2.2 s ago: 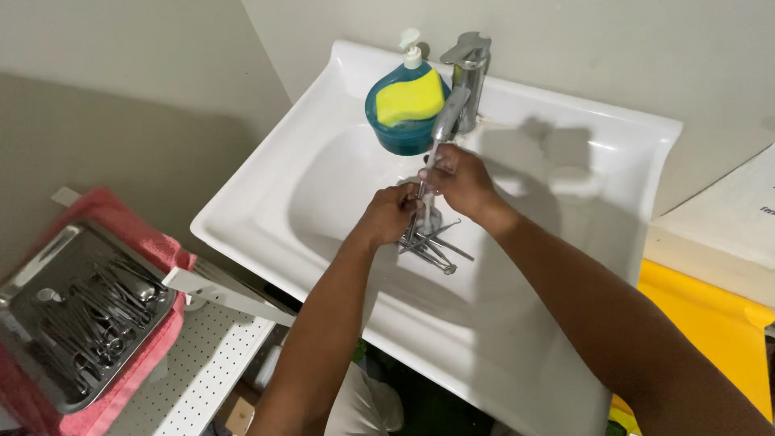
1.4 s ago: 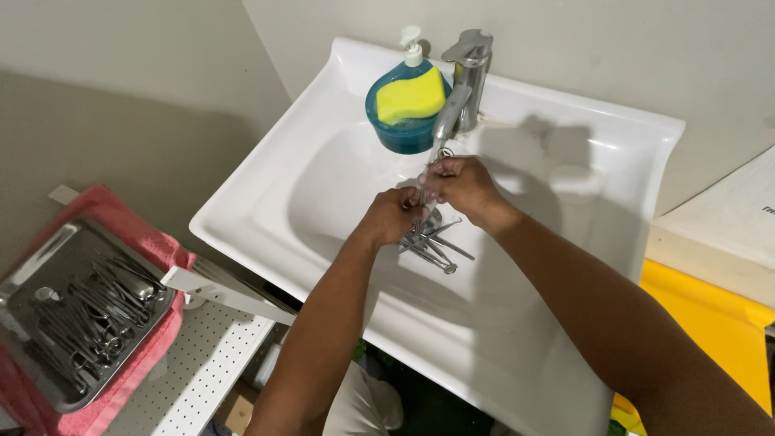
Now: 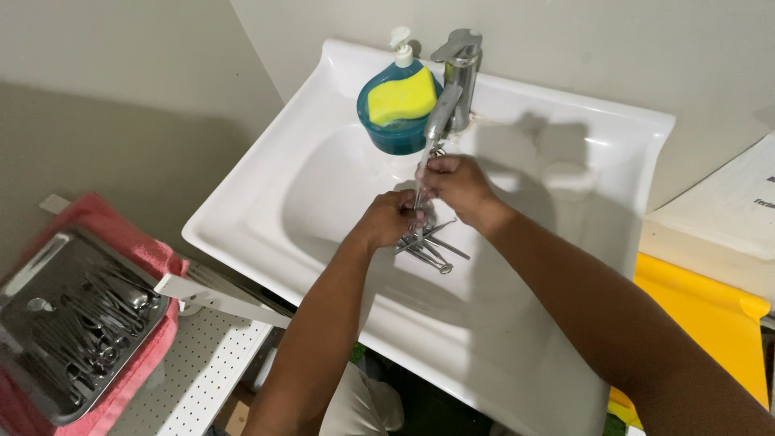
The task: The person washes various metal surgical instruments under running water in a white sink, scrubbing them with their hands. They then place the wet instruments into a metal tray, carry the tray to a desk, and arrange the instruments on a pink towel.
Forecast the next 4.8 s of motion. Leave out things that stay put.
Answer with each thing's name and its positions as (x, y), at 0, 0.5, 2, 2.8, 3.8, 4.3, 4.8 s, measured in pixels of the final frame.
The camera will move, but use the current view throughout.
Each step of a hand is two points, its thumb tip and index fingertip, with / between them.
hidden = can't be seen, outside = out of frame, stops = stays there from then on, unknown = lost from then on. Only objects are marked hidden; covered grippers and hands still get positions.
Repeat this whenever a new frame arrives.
small bunch of steel dental mirrors: (419, 197) (413, 199) (408, 164) (405, 172) (112, 268) (109, 296) hidden
left hand: (416, 217)/(425, 206) (415, 212)/(415, 210) (412, 198)/(415, 192) (394, 179)/(387, 173) (96, 284)/(89, 282) (97, 303)/(93, 302) (166, 226)/(168, 217)
right hand: (421, 175)/(418, 173) (414, 181)/(412, 180) (405, 176)/(402, 167) (409, 177)/(412, 179) (126, 255)/(128, 239) (121, 276)/(116, 268) (193, 224)/(186, 217)

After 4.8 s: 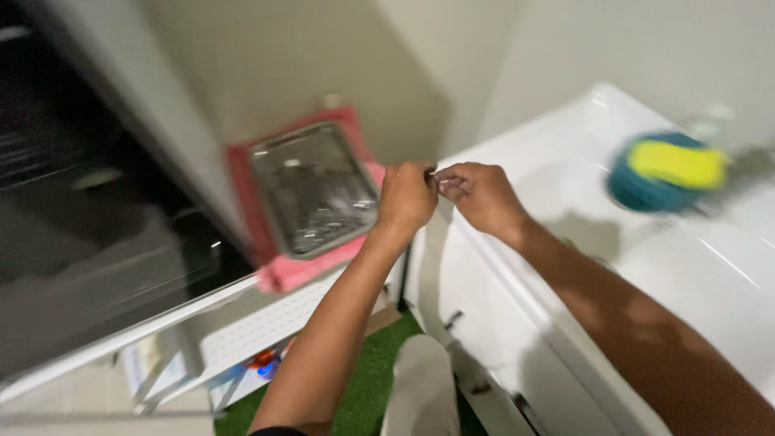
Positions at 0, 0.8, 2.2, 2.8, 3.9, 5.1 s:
small bunch of thin steel dental probes: (610, 313) (594, 316) (640, 275) (632, 279) (642, 271) (639, 276)
left hand: (429, 176)/(432, 170) (567, 302)/(570, 296) (629, 279)/(631, 273) (642, 263)/(643, 261) (628, 258)/(647, 254) (624, 286)/(626, 269)
right hand: (445, 186)/(441, 177) (613, 342)/(613, 332) (646, 280)/(657, 266) (652, 261)/(648, 268) (662, 255)/(659, 265) (651, 265)/(649, 269)

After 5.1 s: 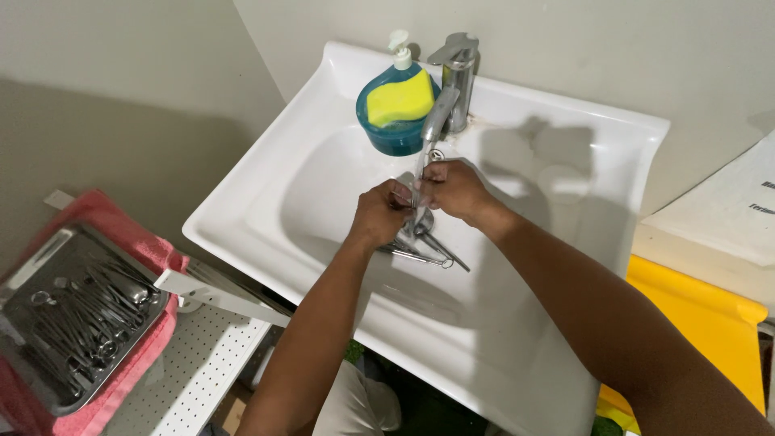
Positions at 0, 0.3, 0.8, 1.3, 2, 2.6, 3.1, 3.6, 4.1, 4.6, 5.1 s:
small bunch of thin steel dental probes: (417, 200) (416, 188) (415, 189) (413, 192) (392, 176) (394, 181) (254, 202) (99, 312) hidden hidden hidden
left hand: (411, 215)/(405, 200) (412, 206)/(410, 199) (407, 208)/(405, 201) (403, 205)/(408, 200) (393, 188)/(392, 170) (390, 187)/(390, 175) (248, 212)/(239, 194) (82, 307)/(86, 308) (75, 298)/(79, 294) (370, 212)/(370, 200) (393, 243)/(389, 236)
right hand: (416, 187)/(418, 191) (415, 179)/(414, 183) (418, 171)/(418, 176) (418, 171)/(417, 174) (398, 179)/(389, 160) (393, 182)/(390, 169) (271, 207)/(258, 192) (91, 296)/(89, 288) (90, 284)/(94, 277) (428, 219)/(440, 221) (443, 263)/(448, 257)

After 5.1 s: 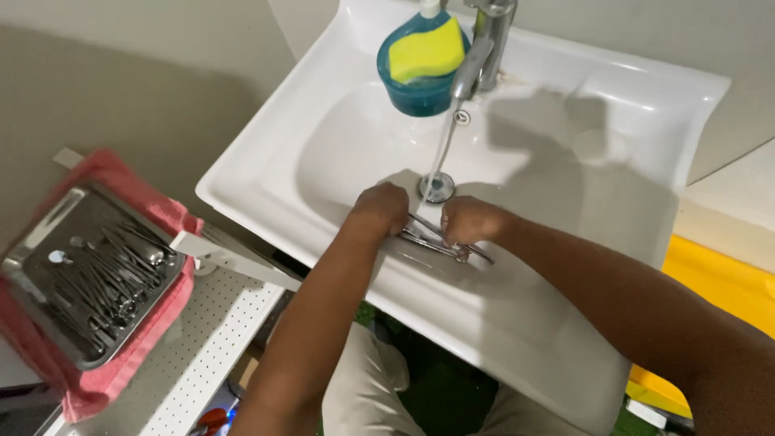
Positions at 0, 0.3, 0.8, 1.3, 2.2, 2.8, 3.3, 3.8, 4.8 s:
pair of slim steel dental instruments: (446, 237) (450, 219) (425, 179) (426, 174) (430, 168) (429, 168) (431, 166) (430, 168) (335, 165)
left hand: (396, 224)/(392, 216) (406, 194)/(391, 200) (409, 177)/(410, 167) (423, 179)/(430, 167) (432, 180)/(436, 173) (430, 189)/(426, 180) (422, 181)/(432, 164) (427, 179)/(429, 171) (320, 181)/(307, 163)
right hand: (447, 244)/(452, 238) (454, 213)/(455, 212) (437, 174)/(438, 171) (427, 155)/(428, 161) (433, 138)/(431, 147) (432, 142)/(427, 148) (432, 140)/(429, 142) (428, 151)/(425, 144) (372, 160)/(373, 151)

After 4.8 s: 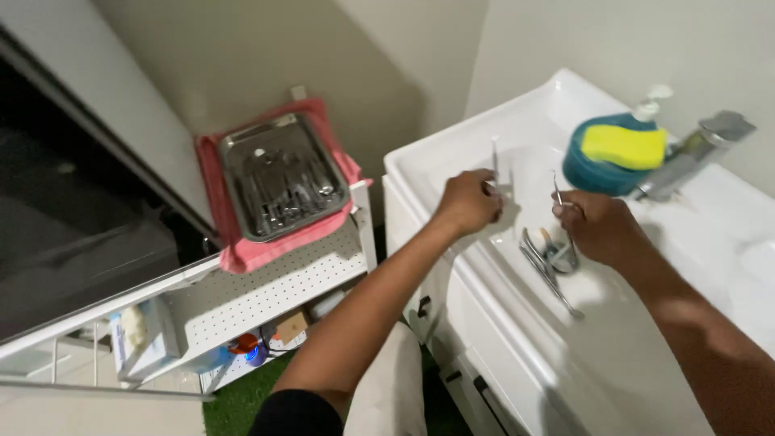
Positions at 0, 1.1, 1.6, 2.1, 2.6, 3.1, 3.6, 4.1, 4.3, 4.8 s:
pair of slim steel dental instruments: (528, 196) (307, 196) hidden hidden hidden hidden hidden hidden hidden hidden
bunch of steel forceps and dental mirror: (544, 271) (544, 271) (556, 276) (568, 280) (564, 282) (595, 260) (592, 253) (596, 250) (594, 250) (577, 232)
left hand: (504, 202)/(497, 183) (303, 191)/(302, 190) (433, 168)/(439, 160) (551, 274)/(546, 272) (532, 261)/(554, 261) (601, 250)/(595, 251) (599, 238)/(595, 247) (605, 239)/(601, 243) (605, 242)/(600, 245) (588, 219)/(584, 229)
right hand: (560, 208)/(558, 202) (322, 182)/(323, 184) (448, 173)/(440, 161) (560, 305)/(575, 307) (614, 306)/(609, 306) (613, 292)/(621, 289) (595, 259)/(590, 263) (592, 253)/(585, 253) (592, 251)/(587, 253) (611, 249)/(613, 247)

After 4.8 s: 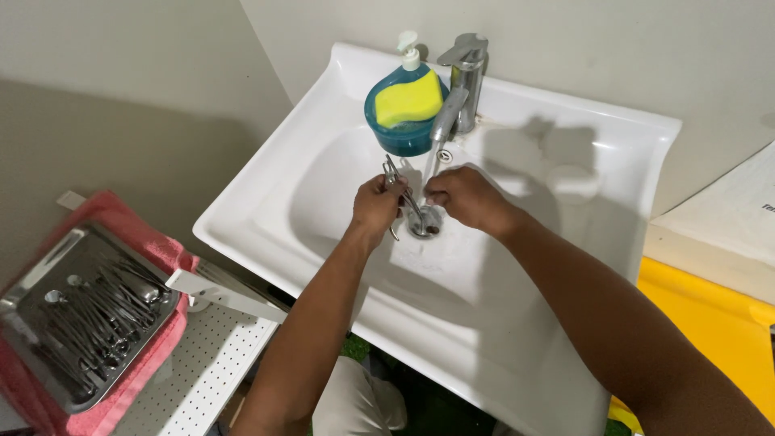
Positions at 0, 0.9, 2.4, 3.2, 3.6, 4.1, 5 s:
bunch of steel forceps and dental mirror: (401, 196) (403, 195) (428, 207) (419, 210) (393, 189) (400, 215) (112, 265)
left hand: (404, 180)/(406, 189) (396, 185)/(394, 194) (426, 197)/(430, 177) (420, 190)/(425, 183) (401, 167)/(399, 163) (401, 201)/(396, 192) (121, 253)/(99, 245)
right hand: (432, 198)/(434, 194) (419, 192)/(417, 187) (432, 205)/(436, 212) (418, 219)/(439, 215) (403, 195)/(403, 195) (411, 216)/(414, 216) (161, 252)/(158, 245)

